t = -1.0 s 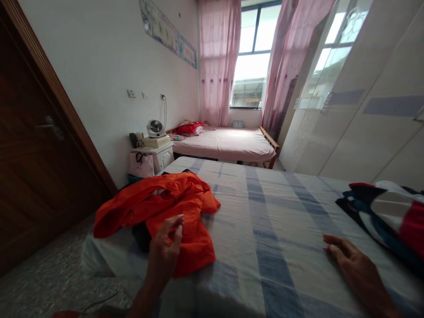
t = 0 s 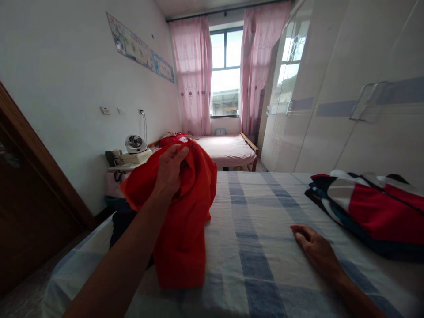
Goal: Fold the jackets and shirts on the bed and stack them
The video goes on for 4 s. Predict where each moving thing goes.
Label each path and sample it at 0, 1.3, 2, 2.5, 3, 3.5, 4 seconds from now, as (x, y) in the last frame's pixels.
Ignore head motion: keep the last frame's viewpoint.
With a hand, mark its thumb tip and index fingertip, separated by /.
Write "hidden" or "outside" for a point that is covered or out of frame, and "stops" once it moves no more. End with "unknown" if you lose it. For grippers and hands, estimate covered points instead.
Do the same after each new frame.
orange jacket: (180, 205) (224, 218) (218, 223) (210, 258) (215, 254) (203, 247) (259, 223)
left hand: (187, 151)/(185, 156) (204, 161)/(205, 160) (196, 234)/(193, 230) unknown
right hand: (296, 232)/(291, 228) (295, 162)/(303, 152) (254, 253)/(253, 253) (322, 283)/(309, 275) (284, 241)/(281, 229) (249, 208)/(250, 206) (343, 204)/(344, 207)

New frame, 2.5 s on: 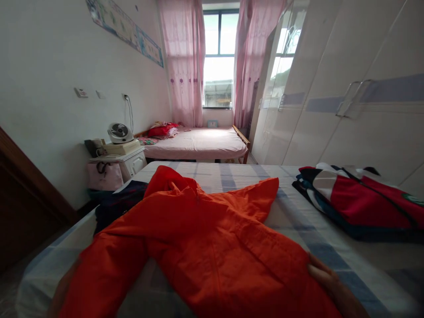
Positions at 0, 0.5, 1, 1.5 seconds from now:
orange jacket: (202, 247) (207, 243) (195, 237) (250, 212)
right hand: (307, 265)/(295, 259) (274, 229)/(271, 217) (241, 199)/(242, 197) (328, 193)/(328, 196)

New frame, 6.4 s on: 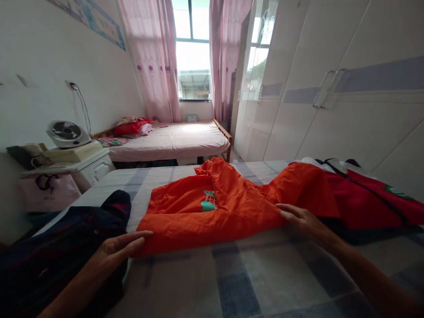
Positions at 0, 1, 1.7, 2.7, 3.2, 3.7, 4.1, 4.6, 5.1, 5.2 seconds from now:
orange jacket: (225, 208) (226, 226) (221, 223) (229, 217) (231, 218) (231, 233) (226, 236) (220, 233) stops
right hand: (280, 214)/(273, 209) (278, 213)/(276, 202) (230, 222)/(225, 210) (231, 222)/(226, 209) (233, 222)/(227, 211) (263, 229)/(259, 212) (275, 240)/(257, 232) (240, 241)/(231, 227) (235, 181)/(239, 178) (234, 181)/(237, 180)

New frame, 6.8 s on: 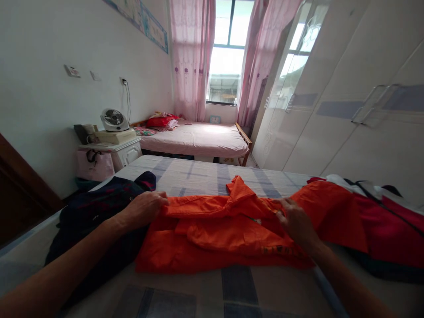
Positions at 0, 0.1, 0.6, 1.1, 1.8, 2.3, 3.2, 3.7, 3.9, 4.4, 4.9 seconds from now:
left hand: (166, 203)/(172, 208) (175, 197)/(182, 199) (250, 189)/(238, 188) (231, 187)/(235, 195) (232, 197)/(231, 197) (213, 239)/(217, 248) (171, 194)/(169, 189) (188, 203)/(188, 196) (182, 194)/(186, 187) (205, 222)/(206, 206) (204, 221)/(206, 206)
right hand: (277, 212)/(269, 206) (271, 209)/(263, 203) (264, 210)/(262, 204) (268, 212)/(264, 213) (266, 213)/(263, 217) (265, 197)/(266, 209) (269, 196)/(266, 195) (258, 198)/(258, 205) (257, 198)/(253, 195) (313, 195)/(327, 186) (339, 196)/(329, 191)

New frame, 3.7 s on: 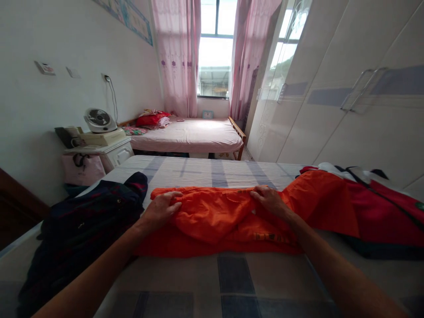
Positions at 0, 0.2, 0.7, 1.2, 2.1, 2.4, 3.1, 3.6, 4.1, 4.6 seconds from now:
orange jacket: (225, 221) (227, 220) (228, 220) (228, 220) (216, 222) (217, 219) (223, 229) (210, 226) (217, 213) (216, 215)
left hand: (181, 201)/(182, 194) (174, 193)/(178, 185) (200, 219)/(201, 203) (200, 218)/(200, 203) (245, 226)/(245, 206) (247, 224)/(242, 208) (233, 231)/(243, 225) (186, 260)/(192, 252) (195, 200)/(195, 202) (192, 207)/(187, 198)
right hand: (252, 191)/(253, 197) (251, 191)/(247, 188) (306, 184)/(319, 174) (331, 183)/(321, 179) (297, 200)/(289, 202) (280, 207)/(275, 211) (227, 192)/(227, 188) (231, 183)/(229, 180) (252, 213)/(250, 217) (238, 197)/(236, 190)

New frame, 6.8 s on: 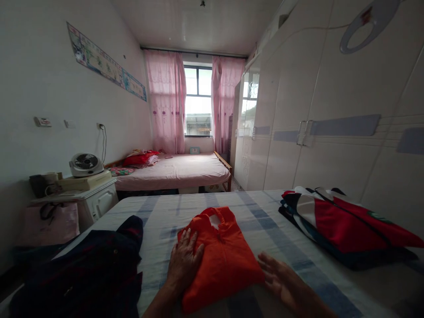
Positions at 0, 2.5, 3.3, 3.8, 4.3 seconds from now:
orange jacket: (219, 256) (337, 210) (342, 212) stops
left hand: (201, 245)/(196, 232) (185, 243)/(186, 241) (188, 242)/(188, 240) (164, 240)/(159, 228) unknown
right hand: (262, 255)/(255, 257) (368, 211)/(381, 210) (264, 242)/(260, 230) (262, 244)/(257, 236) (262, 244)/(258, 237)

